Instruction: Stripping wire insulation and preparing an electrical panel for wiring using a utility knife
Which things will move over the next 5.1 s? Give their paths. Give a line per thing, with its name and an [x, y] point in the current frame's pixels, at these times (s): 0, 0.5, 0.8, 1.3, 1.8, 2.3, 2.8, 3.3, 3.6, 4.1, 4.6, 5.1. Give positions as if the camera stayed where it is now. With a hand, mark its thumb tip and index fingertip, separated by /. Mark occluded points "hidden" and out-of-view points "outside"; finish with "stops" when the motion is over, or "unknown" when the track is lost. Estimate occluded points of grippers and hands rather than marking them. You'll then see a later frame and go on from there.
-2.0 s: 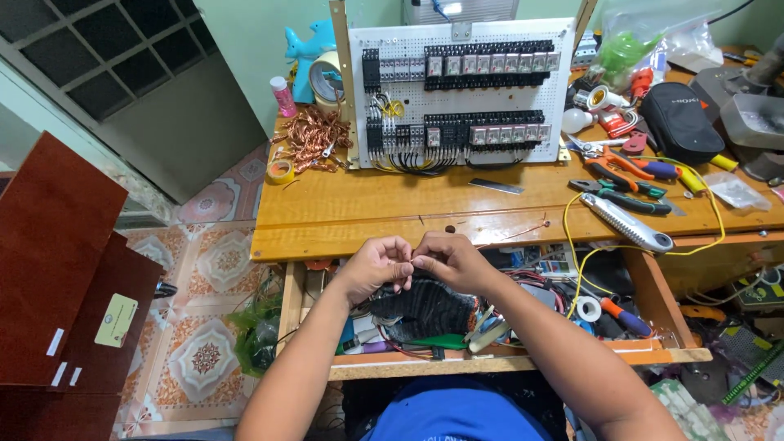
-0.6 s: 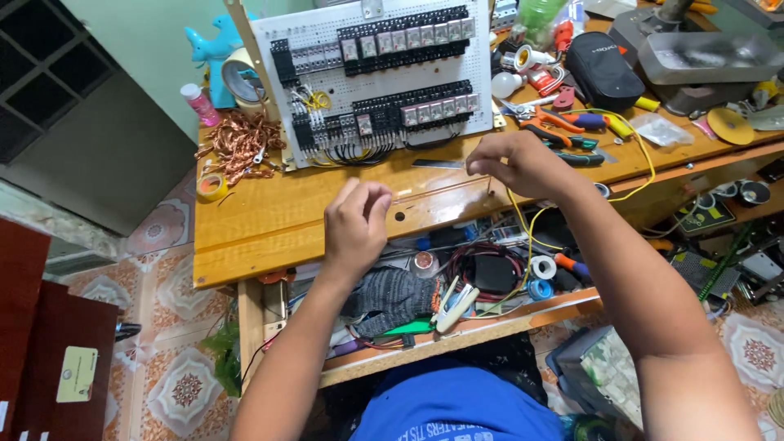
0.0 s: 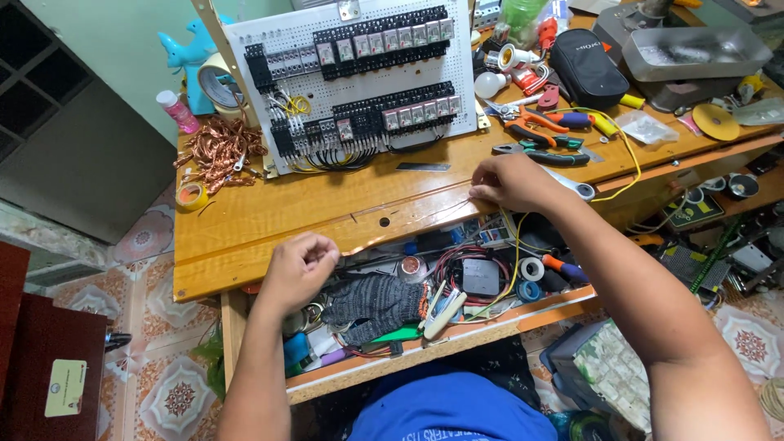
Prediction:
thin black wire: [410, 222] [414, 217] [429, 180] [461, 166] [485, 158] [469, 159] [431, 185] [406, 223] [414, 212] [396, 219] [415, 211] [398, 222]
left hand: [333, 258]/[334, 257] [362, 241]/[365, 244] [391, 164]/[391, 165] [444, 99]/[444, 102] [489, 61]/[502, 59] [457, 52]/[457, 69] [335, 156]/[333, 162] [331, 249]/[332, 248] [324, 234]/[325, 236] [329, 241]/[330, 244] stops
right hand: [473, 192]/[477, 187] [462, 196]/[465, 196] [468, 191]/[465, 192] [459, 224]/[452, 214] [485, 199]/[481, 198] [472, 213]/[476, 207] [486, 194]/[490, 187] [469, 189]/[465, 185] [493, 206]/[499, 198] [457, 175]/[458, 170] [511, 181]/[516, 174] [453, 171]/[453, 168]

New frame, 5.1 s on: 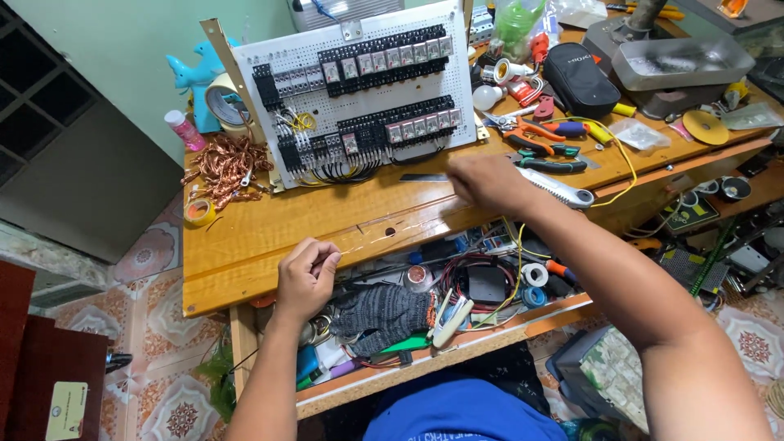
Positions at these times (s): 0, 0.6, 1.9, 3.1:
thin black wire: [404, 230] [420, 227] [397, 201] [201, 332]
left hand: [336, 253]/[338, 256] [335, 253]/[337, 256] [328, 253]/[329, 257] [167, 328]/[162, 310]
right hand: [456, 179]/[456, 176] [513, 173]/[522, 170] [502, 135]/[509, 137] [228, 376]/[201, 342]

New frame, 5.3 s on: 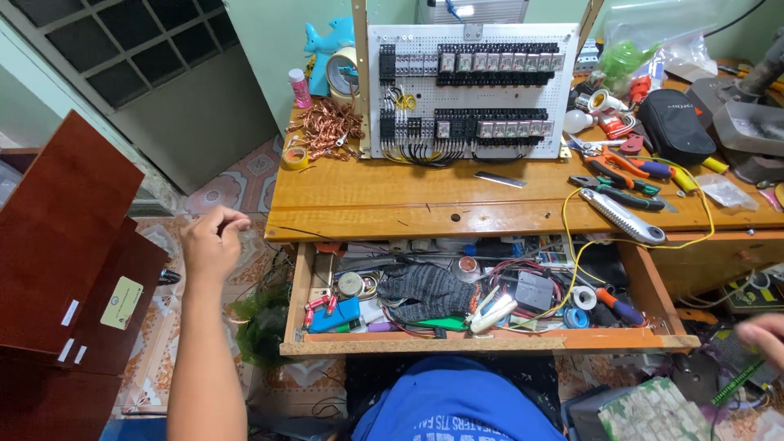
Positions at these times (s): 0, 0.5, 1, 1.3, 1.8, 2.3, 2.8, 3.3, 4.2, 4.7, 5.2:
thin black wire: [306, 233] [328, 228] [302, 218] [408, 229] [468, 229] [442, 222] [413, 225] [430, 228] stops
left hand: [237, 218]/[245, 222] [264, 212]/[267, 216] [271, 205]/[266, 209] [264, 217]/[261, 218] [246, 226]/[245, 222] [261, 219]/[263, 213] [250, 206]/[254, 208] [276, 230]/[278, 222] [276, 229]/[273, 221] [260, 207]/[260, 206] [277, 230]/[274, 222]
right hand: [733, 328]/[734, 342] [680, 267]/[690, 280] [312, 229]/[310, 183] [279, 218]/[280, 217] [275, 202]/[276, 200] [263, 198]/[265, 196] [261, 198]/[267, 196] [267, 197]/[273, 194] stops

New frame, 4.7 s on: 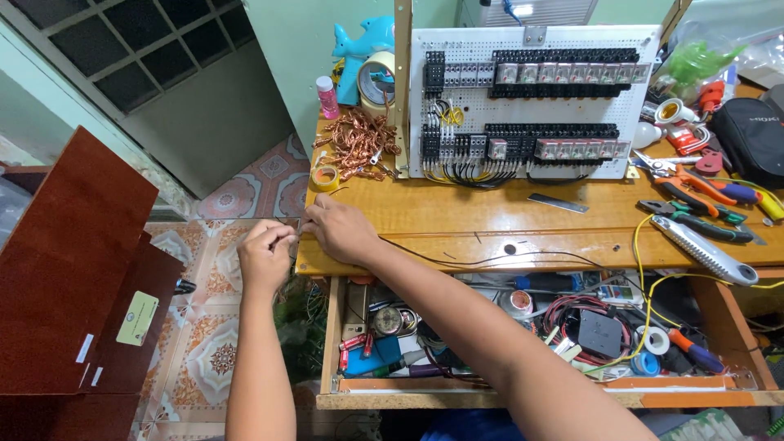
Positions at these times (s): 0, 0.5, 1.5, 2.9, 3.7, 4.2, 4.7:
thin black wire: [484, 261] [481, 262] [485, 261] [408, 257] [511, 256] [479, 229] [480, 233]
left hand: [293, 234]/[294, 234] [309, 256]/[307, 248] [303, 248]/[303, 245] [292, 262]/[293, 250] [494, 277]/[497, 255] [553, 278]/[556, 235] [545, 290]/[553, 238]
right hand: [306, 228]/[310, 222] [306, 228]/[309, 222] [307, 227]/[309, 222] [454, 274]/[463, 273] [539, 264]/[538, 261] [579, 232]/[577, 230] [615, 235]/[619, 235]

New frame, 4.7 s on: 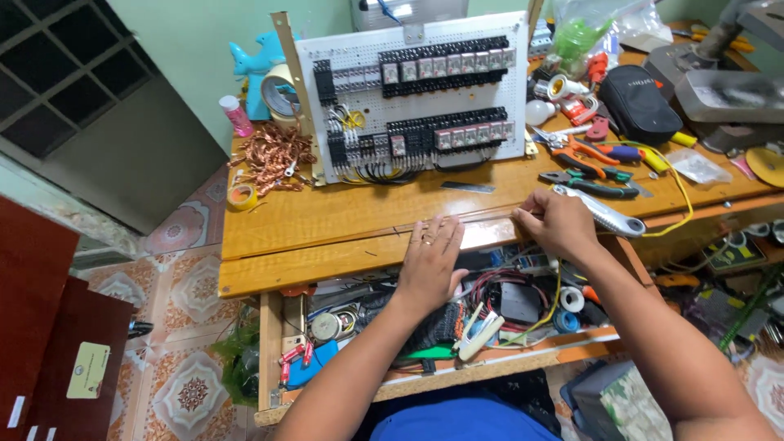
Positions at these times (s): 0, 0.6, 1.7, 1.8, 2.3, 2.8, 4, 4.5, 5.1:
thin black wire: [398, 232] [476, 219] [487, 225] [487, 225] [486, 226] [487, 226] [482, 227] [462, 229] [467, 229]
silver utility knife: [603, 212] [603, 212] [603, 212] [603, 212] [603, 212] [603, 212] [571, 197] [592, 206] [592, 206]
left hand: [465, 275]/[462, 226] [465, 275]/[462, 228] [495, 272]/[502, 272] [488, 281]/[490, 283] [369, 313]/[371, 320] [249, 332]/[244, 339] [233, 294]/[228, 297] stops
right hand: [518, 214]/[524, 212] [535, 207]/[540, 206] [472, 324]/[466, 307] [465, 338]/[457, 324] [493, 318]/[493, 292] [592, 242]/[589, 232] [551, 204]/[548, 181] [466, 193]/[468, 179] [466, 204]/[469, 192]

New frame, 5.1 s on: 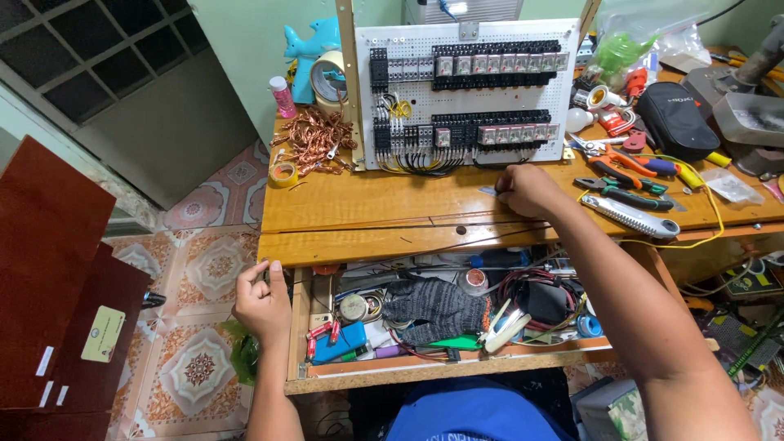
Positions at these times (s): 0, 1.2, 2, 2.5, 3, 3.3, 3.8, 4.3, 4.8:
thin black wire: [502, 223] [459, 227] [455, 228] [461, 227] [472, 226] stops
loose steel knife blade: [490, 190] [271, 234] [275, 233] [280, 233] stops
left hand: [275, 264]/[268, 267] [260, 254]/[273, 235] [252, 256]/[270, 240] stops
right hand: [499, 201]/[503, 189] [282, 235]/[282, 233] [287, 234]/[289, 232] [291, 234]/[298, 233] [295, 231]/[302, 232] [295, 231]/[303, 232] [299, 231]/[309, 232] stops

